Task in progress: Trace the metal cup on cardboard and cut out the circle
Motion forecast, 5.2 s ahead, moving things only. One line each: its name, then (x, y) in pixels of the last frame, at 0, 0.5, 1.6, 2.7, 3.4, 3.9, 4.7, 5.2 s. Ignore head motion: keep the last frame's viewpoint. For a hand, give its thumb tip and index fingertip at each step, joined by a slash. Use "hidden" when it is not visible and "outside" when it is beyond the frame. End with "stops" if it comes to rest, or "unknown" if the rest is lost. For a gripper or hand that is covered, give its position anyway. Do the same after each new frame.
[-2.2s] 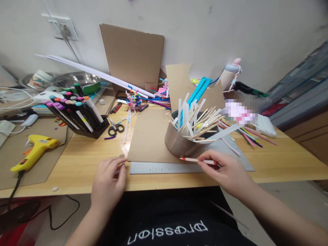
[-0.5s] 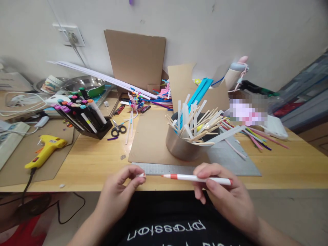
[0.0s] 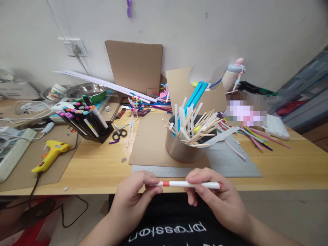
white and orange marker pen: (190, 184) (192, 187) (122, 121) (110, 108) (112, 118) hidden hidden hidden
left hand: (158, 185)/(157, 185) (161, 189)/(166, 192) (156, 145)/(154, 139) (122, 118)/(118, 115) (107, 109)/(105, 105) (110, 113)/(101, 102) (99, 139)/(93, 137) (103, 138)/(96, 138)
right hand: (197, 185)/(192, 183) (198, 188)/(193, 188) (206, 150)/(212, 134) (202, 150)/(205, 145) stops

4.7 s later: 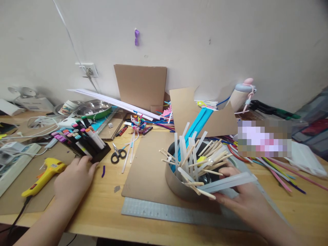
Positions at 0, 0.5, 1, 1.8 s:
black rack of markers: (85, 142) (82, 143) (56, 139) (79, 94)
left hand: (96, 162)/(90, 159) (100, 160)/(93, 159) (76, 159)/(68, 162) (91, 111)/(84, 108)

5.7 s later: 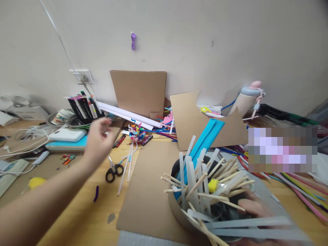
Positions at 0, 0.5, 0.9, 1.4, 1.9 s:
metal cup of sticks: (205, 205) (206, 209) (142, 170) (25, 153) (58, 169)
left hand: (113, 131)/(109, 121) (193, 236)/(187, 198) (120, 190)/(112, 169) (3, 161)/outside (33, 184)/(19, 184)
right hand: (226, 230)/(228, 216) (230, 226)/(232, 196) (252, 213)/(254, 195) (239, 212)/(238, 194) (237, 214)/(235, 194)

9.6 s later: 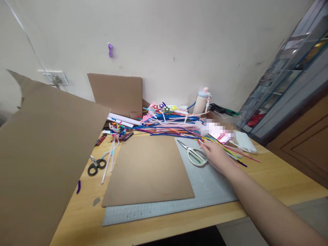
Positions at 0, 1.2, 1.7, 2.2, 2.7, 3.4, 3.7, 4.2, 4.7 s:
cardboard sheet with curved cutout: hidden hidden hidden (85, 164) (99, 175) (107, 177) (121, 177) (124, 182) (129, 186)
red and yellow scissors: (203, 142) (205, 146) (223, 126) (209, 152) (180, 206) (187, 213) (186, 210) (194, 208) (194, 206)
right hand: (200, 147)/(201, 149) (206, 149)/(206, 148) (213, 131)/(213, 127) unknown

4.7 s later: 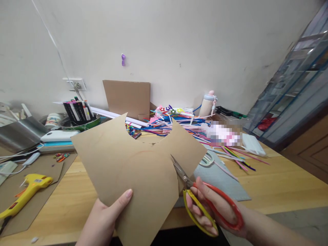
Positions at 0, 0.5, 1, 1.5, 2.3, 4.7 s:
cardboard sheet with curved cutout: (141, 176) (145, 177) (145, 176) (132, 161) (124, 160) hidden
red and yellow scissors: (199, 195) (200, 193) (201, 192) (180, 196) (197, 199) (181, 187)
left hand: (133, 187)/(129, 180) (135, 182)/(135, 176) (136, 181)/(133, 173) (149, 186)/(149, 203) (133, 184)/(129, 185) unknown
right hand: (193, 176)/(190, 207) (192, 174)/(189, 204) (189, 175)/(198, 204) (176, 182)/(171, 201) (189, 178)/(189, 222) (179, 169)/(170, 199)

